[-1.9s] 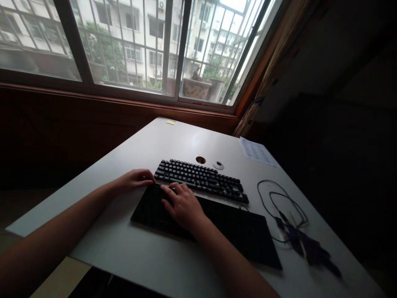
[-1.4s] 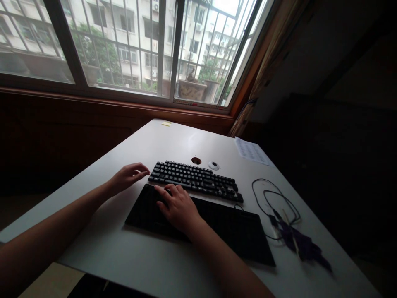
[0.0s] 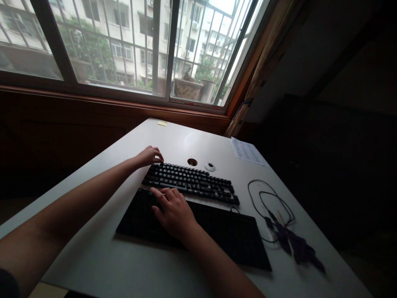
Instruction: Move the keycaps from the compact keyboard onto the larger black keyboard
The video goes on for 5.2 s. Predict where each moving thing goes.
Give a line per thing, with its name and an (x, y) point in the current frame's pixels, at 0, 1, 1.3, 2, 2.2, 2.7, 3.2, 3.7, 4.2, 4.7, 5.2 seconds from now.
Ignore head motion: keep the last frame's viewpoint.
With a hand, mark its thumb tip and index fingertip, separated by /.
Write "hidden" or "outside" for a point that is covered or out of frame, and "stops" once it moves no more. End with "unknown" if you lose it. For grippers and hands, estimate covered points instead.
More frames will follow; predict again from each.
black keycap: (161, 163) (161, 163) (159, 155) (156, 192) (156, 192) (157, 192) (157, 192) (157, 193) (157, 193) (152, 194) (152, 194)
left hand: (164, 162)/(163, 162) (164, 162)/(161, 161) (161, 155)/(159, 154) (155, 194)/(157, 192) (155, 194)/(156, 192) (156, 194)/(158, 193) (156, 193)/(157, 192) (156, 195)/(157, 193) (154, 196)/(157, 191) (148, 196)/(151, 192) (149, 196)/(152, 193)
right hand: (154, 209)/(152, 189) (154, 209)/(153, 188) (156, 206)/(156, 186) (170, 195)/(168, 183) (170, 196)/(167, 184) (169, 196)/(166, 184) (169, 197)/(166, 184) (168, 197)/(165, 184) (165, 200)/(159, 195) (165, 203)/(154, 193) (166, 204)/(154, 193)

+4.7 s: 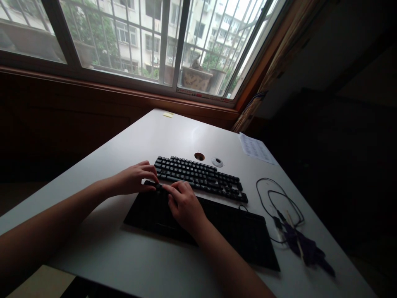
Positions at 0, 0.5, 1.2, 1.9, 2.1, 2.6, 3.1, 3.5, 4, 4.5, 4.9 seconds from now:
black keycap: (158, 187) (158, 187) (159, 187) (158, 186) (158, 186) (158, 186) (158, 186) (158, 186) (149, 183) stops
left hand: (155, 188)/(158, 185) (155, 188)/(158, 185) (155, 188)/(158, 186) (155, 189)/(158, 185) (155, 188)/(158, 185) (155, 188)/(158, 185) (155, 188)/(158, 185) (155, 188)/(158, 185) (147, 185)/(151, 183) stops
right hand: (172, 197)/(161, 186) (172, 197)/(160, 186) (172, 196)/(161, 187) (173, 197)/(164, 183) (172, 198)/(163, 184) (169, 197)/(162, 184) (169, 197)/(162, 185) (170, 197)/(162, 186) (169, 198)/(162, 187) (162, 202)/(159, 186) (162, 201)/(159, 186)

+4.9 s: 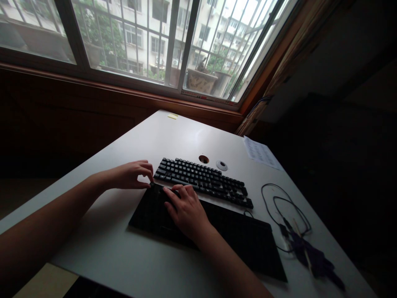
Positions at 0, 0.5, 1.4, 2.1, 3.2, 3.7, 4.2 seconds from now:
left hand: (149, 186)/(153, 184) (150, 185)/(152, 184) (150, 186)/(152, 184) (149, 186)/(152, 185) (150, 186)/(152, 185) (150, 186)/(153, 185) (157, 168)/(156, 170)
right hand: (167, 204)/(164, 188) (169, 203)/(166, 188) (171, 201)/(167, 189) (172, 201)/(167, 189) (172, 205)/(158, 194) stops

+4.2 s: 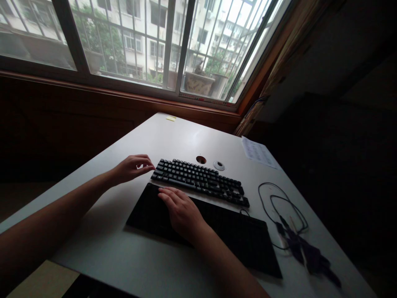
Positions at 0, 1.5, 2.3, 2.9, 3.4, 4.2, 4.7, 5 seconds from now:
black keycap: (174, 161) (174, 159) (174, 159) (170, 155) (168, 178) (170, 191) stops
left hand: (153, 169)/(153, 171) (174, 158)/(174, 158) (175, 159)/(174, 158) (171, 156)/(169, 154) (167, 178)/(168, 175) (168, 192)/(170, 191) (169, 193)/(170, 191) (166, 193)/(171, 188)
right hand: (168, 204)/(157, 195) (168, 203)/(161, 192) (168, 202)/(161, 191) (172, 201)/(162, 191) (187, 190)/(180, 186) (186, 190)/(181, 185) (185, 191)/(179, 188) (184, 193)/(177, 192)

